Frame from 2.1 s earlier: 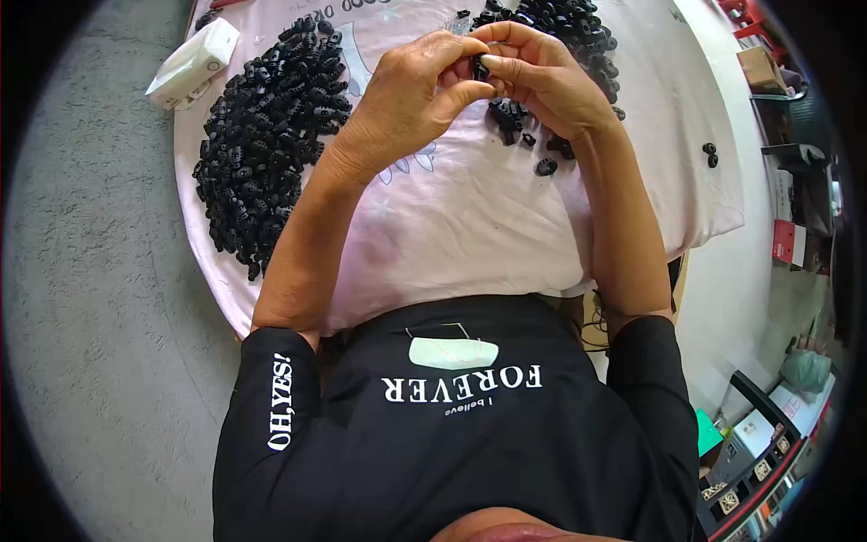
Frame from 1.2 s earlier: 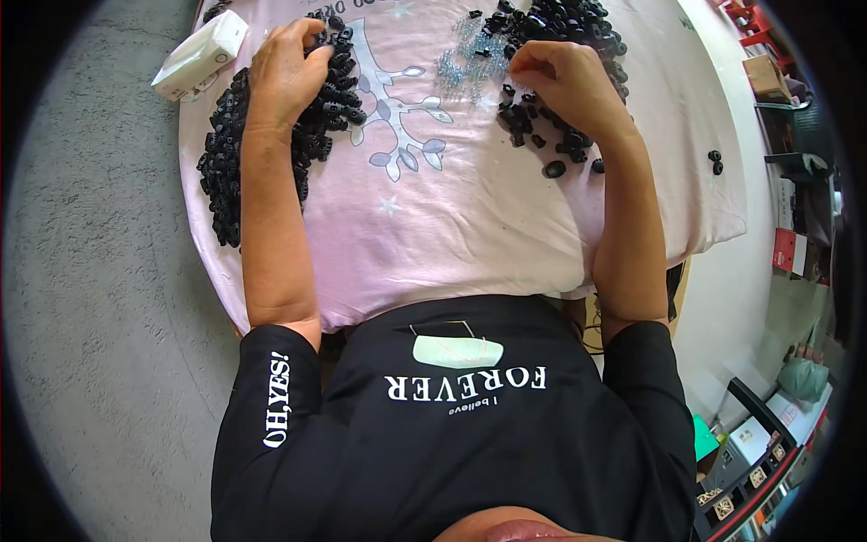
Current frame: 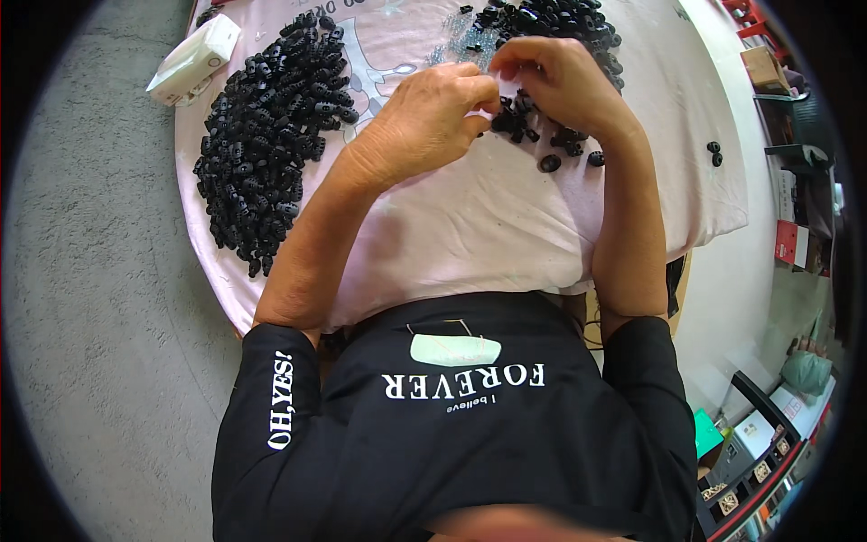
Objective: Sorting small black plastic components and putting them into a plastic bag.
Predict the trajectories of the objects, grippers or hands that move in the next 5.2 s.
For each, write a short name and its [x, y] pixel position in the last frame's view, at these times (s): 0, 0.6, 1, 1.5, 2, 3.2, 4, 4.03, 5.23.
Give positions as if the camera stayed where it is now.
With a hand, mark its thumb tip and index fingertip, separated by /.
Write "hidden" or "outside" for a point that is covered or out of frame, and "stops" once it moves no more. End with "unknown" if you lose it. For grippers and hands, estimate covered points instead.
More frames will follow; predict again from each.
black oval plastic cord lock: hidden [504, 46] [480, 41] [504, 31] [488, 41] [478, 52] [507, 30] [505, 30] [479, 53]
small black plastic plunger: hidden [486, 84] [472, 37] hidden hidden hidden hidden hidden hidden
left hand: [486, 127]/[486, 110] [480, 88]/[477, 74] [469, 48]/[463, 42] [438, 76]/[437, 72] [437, 85]/[433, 79] [468, 60]/[465, 64] [483, 132]/[475, 124] [482, 131]/[474, 124] [466, 59]/[467, 57]
right hand: [525, 77]/[499, 65] [524, 44]/[504, 35] [487, 50]/[475, 53] [503, 30]/[493, 26] [497, 40]/[479, 33] [493, 46]/[475, 41] [519, 26]/[506, 19] [518, 27]/[506, 20] [491, 45]/[475, 41]

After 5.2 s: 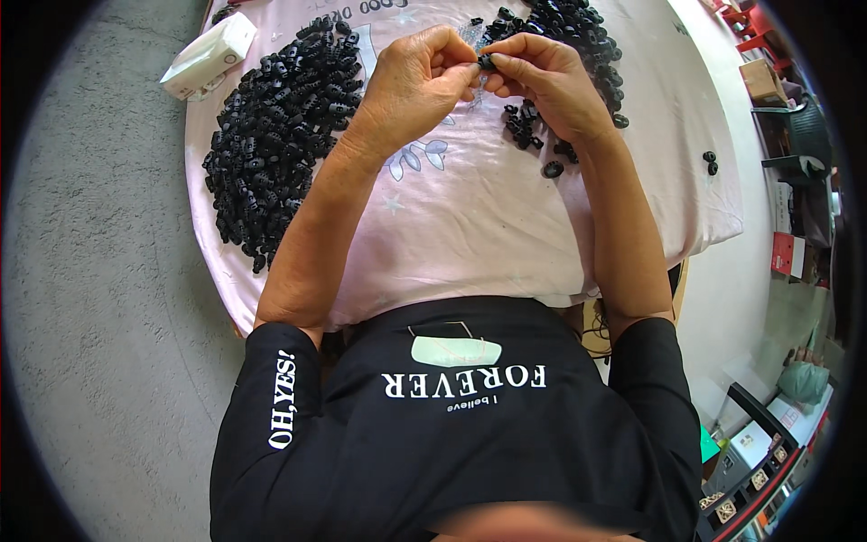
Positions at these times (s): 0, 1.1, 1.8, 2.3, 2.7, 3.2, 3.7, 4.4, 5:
black oval plastic cord lock: [486, 62] [489, 63] [489, 74] [404, 36] [349, 42] hidden hidden hidden hidden
black oval plastic cord lock: hidden hidden hidden hidden hidden hidden [541, 64] [529, 59] [497, 70]
left hand: [474, 68]/[475, 66] [482, 72]/[483, 52] [502, 97]/[499, 63] [422, 52]/[405, 31] [355, 50]/[347, 28] [426, 67]/[422, 49] [441, 73]/[439, 58] [456, 82]/[454, 68] [450, 72]/[462, 56]
right hand: [498, 55]/[483, 52] [501, 56]/[484, 52] [495, 63]/[477, 43] [544, 32]/[530, 31] [551, 80]/[549, 68] [548, 85]/[540, 70] [543, 67]/[543, 57] [528, 67]/[528, 60] [500, 73]/[491, 54]

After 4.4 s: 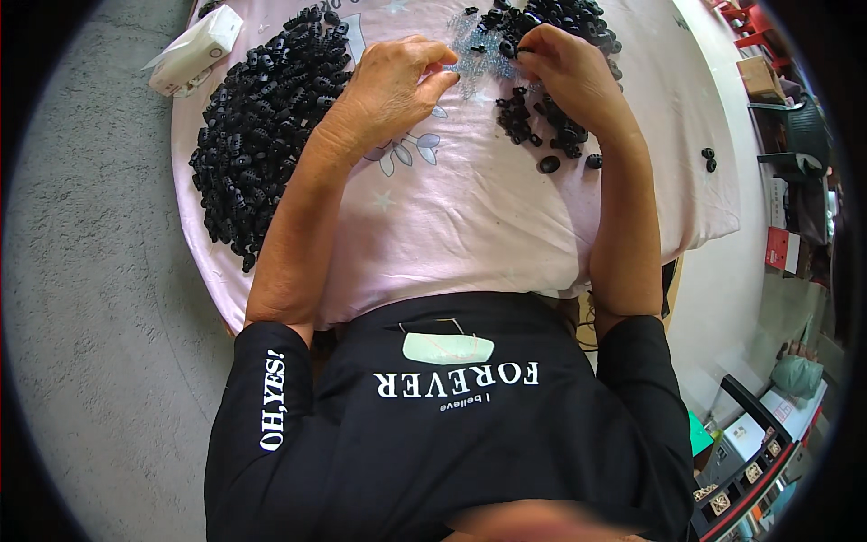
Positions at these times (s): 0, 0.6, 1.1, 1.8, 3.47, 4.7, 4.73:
black oval plastic cord lock: [526, 50] [493, 60] [483, 70] [500, 52] [493, 44] [485, 48] [483, 49]
small black plastic plunger: [477, 50] [477, 50] [464, 61] [460, 67] [467, 48] stops
left hand: [450, 73]/[448, 59] [444, 62]/[456, 46] [440, 65]/[452, 47] [451, 69]/[463, 57] [462, 47]/[469, 43] stops
right hand: [524, 58]/[525, 51] [496, 64]/[486, 44] [486, 75]/[480, 59] [500, 59]/[500, 49] [496, 44]/[485, 40] [496, 44]/[481, 44] [494, 46]/[480, 45]

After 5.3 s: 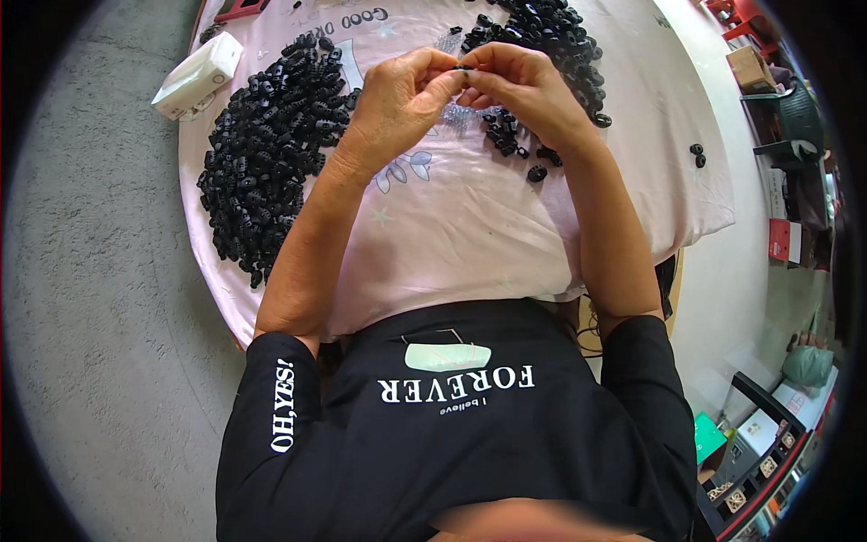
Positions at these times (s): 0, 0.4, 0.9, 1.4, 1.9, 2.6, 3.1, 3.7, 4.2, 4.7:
black oval plastic cord lock: [465, 70] [456, 73] [455, 70] [453, 68] [468, 81] [494, 35] hidden hidden hidden hidden
left hand: [454, 77]/[454, 70] [447, 69]/[451, 72] [442, 58]/[448, 62] [446, 55]/[454, 61] [465, 68]/[471, 71] [455, 63]/[463, 67] [470, 91]/[480, 88] [510, 147]/[532, 134] [542, 201]/[563, 173] [524, 143]/[535, 113]
right hand: [464, 75]/[455, 71] [458, 74]/[453, 72] [465, 65]/[459, 70] [664, 63]/[666, 53] [675, 95]/[675, 88] [499, 44]/[487, 36] [565, 16]/[556, 5] [572, 15]/[565, 5] [584, 14]/[578, 2] [578, 15]/[573, 3]

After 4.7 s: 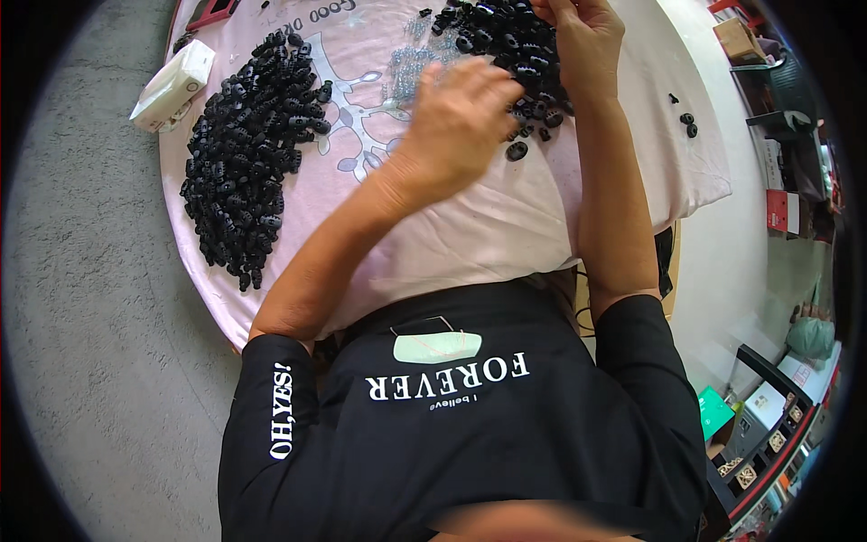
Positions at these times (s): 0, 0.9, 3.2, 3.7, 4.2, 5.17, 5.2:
left hand: [504, 122]/[514, 89] [473, 104]/[483, 95] [442, 114]/[466, 119] [458, 122]/[490, 119] [475, 132]/[503, 131] [455, 107]/[484, 92] [454, 108]/[485, 94]

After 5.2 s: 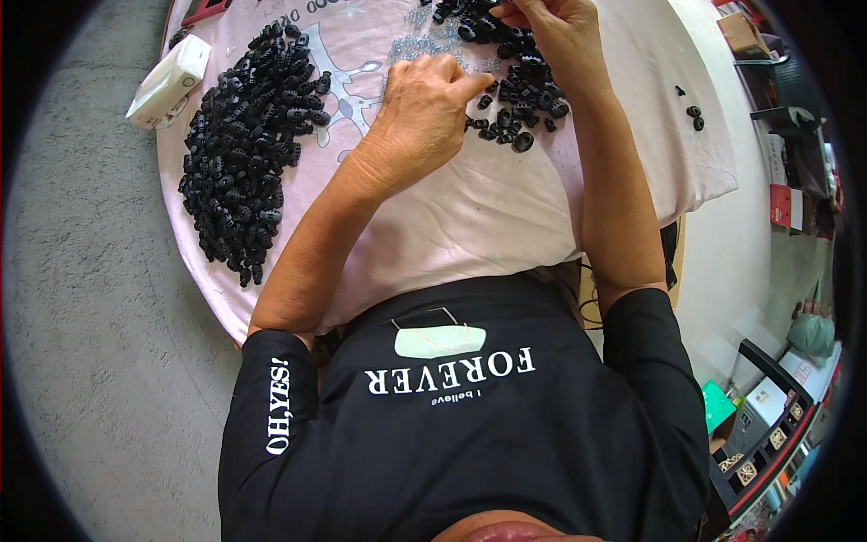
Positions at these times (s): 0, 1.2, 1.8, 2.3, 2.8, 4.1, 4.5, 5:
left hand: [457, 98]/[489, 84] [451, 95]/[483, 89] [485, 90]/[500, 66] [491, 99]/[487, 57] [466, 98]/[451, 45] [462, 86]/[429, 31] [474, 97]/[459, 48] [461, 87]/[433, 37]

